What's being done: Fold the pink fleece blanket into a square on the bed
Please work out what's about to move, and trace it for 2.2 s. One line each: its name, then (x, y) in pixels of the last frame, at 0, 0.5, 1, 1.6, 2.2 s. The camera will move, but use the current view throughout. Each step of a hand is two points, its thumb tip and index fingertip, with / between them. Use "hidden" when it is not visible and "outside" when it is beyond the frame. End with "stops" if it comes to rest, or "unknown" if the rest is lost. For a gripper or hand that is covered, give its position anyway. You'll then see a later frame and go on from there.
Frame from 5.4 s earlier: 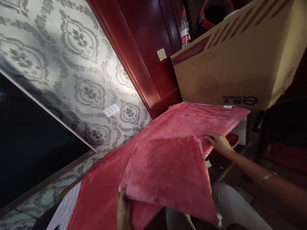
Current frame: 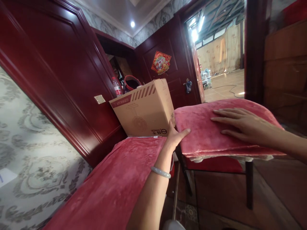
folded pink fleece blanket: (224, 128) (229, 128) (185, 132) hidden hidden
left hand: (192, 129)/(174, 115) (189, 138)/(171, 123) (134, 213)/(130, 196) outside outside
right hand: (221, 129)/(210, 120) (213, 167)/(199, 163) (180, 229)/(174, 226) outside outside

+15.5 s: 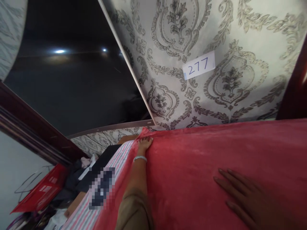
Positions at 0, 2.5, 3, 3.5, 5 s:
large pink fleece blanket: (228, 167) (210, 189) outside outside (288, 179)
left hand: (152, 139)/(150, 137) (90, 227)/(95, 228) (143, 195)/(142, 178) (179, 173)/(177, 166) outside/(281, 149)

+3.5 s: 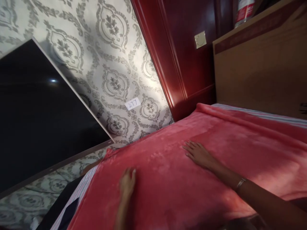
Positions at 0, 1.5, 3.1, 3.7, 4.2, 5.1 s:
large pink fleece blanket: (187, 169) (184, 153) hidden (183, 152) (184, 153) (185, 155)
left hand: (133, 171)/(133, 168) (178, 143)/(173, 139) (178, 143)/(173, 139) (178, 144)/(173, 140) (178, 145)/(174, 140) (177, 141)/(173, 137)
right hand: (186, 153)/(182, 147) (230, 108)/(231, 110) unknown

